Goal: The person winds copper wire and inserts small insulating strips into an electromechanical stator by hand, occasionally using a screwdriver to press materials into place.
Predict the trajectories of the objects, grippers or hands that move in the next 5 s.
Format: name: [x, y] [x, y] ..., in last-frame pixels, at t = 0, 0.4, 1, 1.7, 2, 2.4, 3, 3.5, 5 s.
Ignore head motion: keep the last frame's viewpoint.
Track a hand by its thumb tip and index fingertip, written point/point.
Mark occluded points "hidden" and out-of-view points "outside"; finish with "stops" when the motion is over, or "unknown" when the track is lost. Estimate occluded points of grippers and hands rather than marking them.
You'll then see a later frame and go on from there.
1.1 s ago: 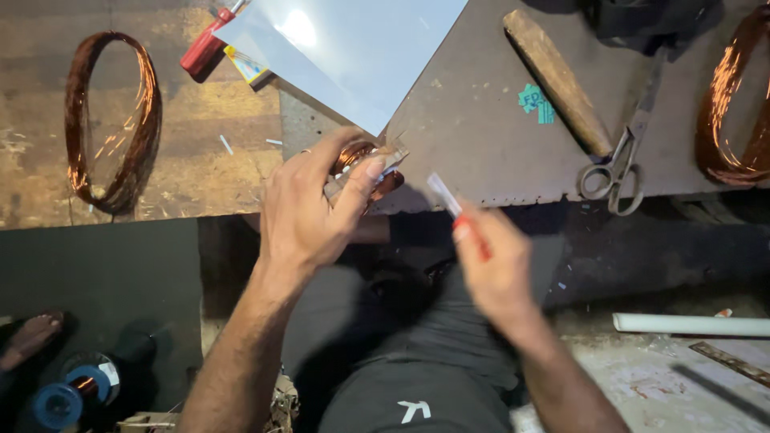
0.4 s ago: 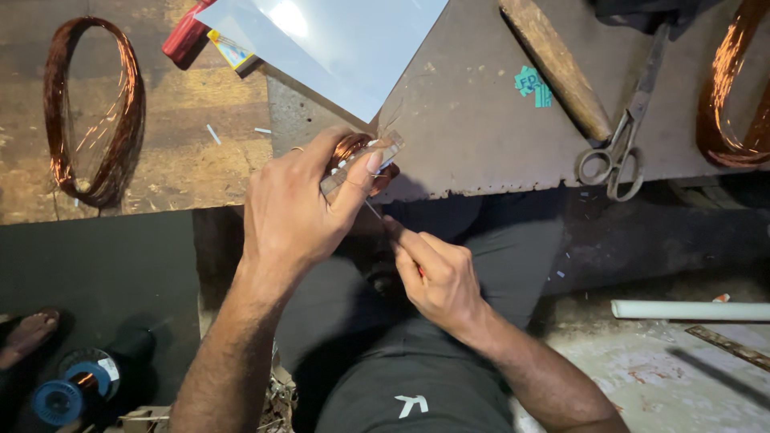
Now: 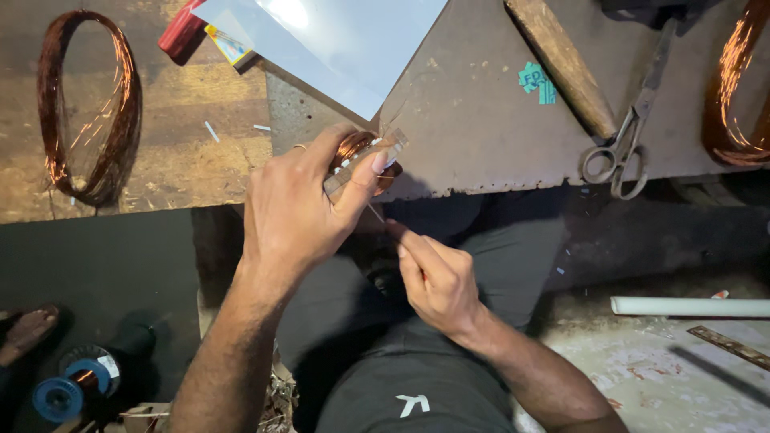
copper-wound metal stator: [363, 165] [365, 165] [368, 165] [357, 142] [388, 136] [393, 144] [401, 137] [350, 149] [313, 159]
red-handled flat screwdriver: [385, 223] [382, 217] [378, 219] [372, 223] [401, 204] [406, 216] [426, 220] [444, 223] hidden
white translucent insulating sheet: [331, 36] [331, 36] [331, 36] [331, 36] [331, 36] [331, 36] [331, 36] [331, 36] [479, 105]
left hand: [380, 155]/[360, 132] [382, 157]/[362, 133] [374, 133]/[380, 117] [354, 86]/[371, 93] [410, 100]/[391, 65] [424, 125]/[403, 122] [429, 109]/[395, 78] [338, 139]/[313, 109] [378, 219]/[377, 197]
right hand: [405, 243]/[394, 221] [409, 239]/[392, 215] [307, 289]/[347, 271] [343, 314]/[401, 299] [359, 293]/[416, 285] [368, 294]/[422, 287] [359, 264]/[396, 265] [403, 300]/[461, 299] [586, 197]/[571, 158]

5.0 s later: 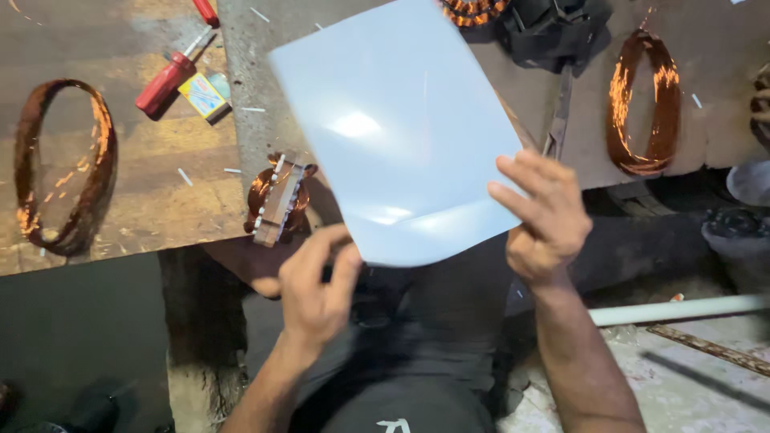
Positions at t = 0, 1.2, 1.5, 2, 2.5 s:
copper-wound metal stator: [280, 198] [251, 95] [275, 79] stops
white translucent insulating sheet: [397, 135] [400, 111] [409, 108] [416, 141] [440, 125]
large metal scissors: [558, 126] [558, 126] [558, 126] [558, 126] [559, 213]
left hand: [343, 245]/[341, 227] [319, 135]/[190, 70] [322, 194]/[288, 174] [382, 239]/[376, 213] [397, 225]/[390, 188]
right hand: [515, 207]/[494, 175] [476, 212]/[454, 187] [484, 215]/[462, 186] [547, 194]/[551, 170] [524, 238]/[536, 234]

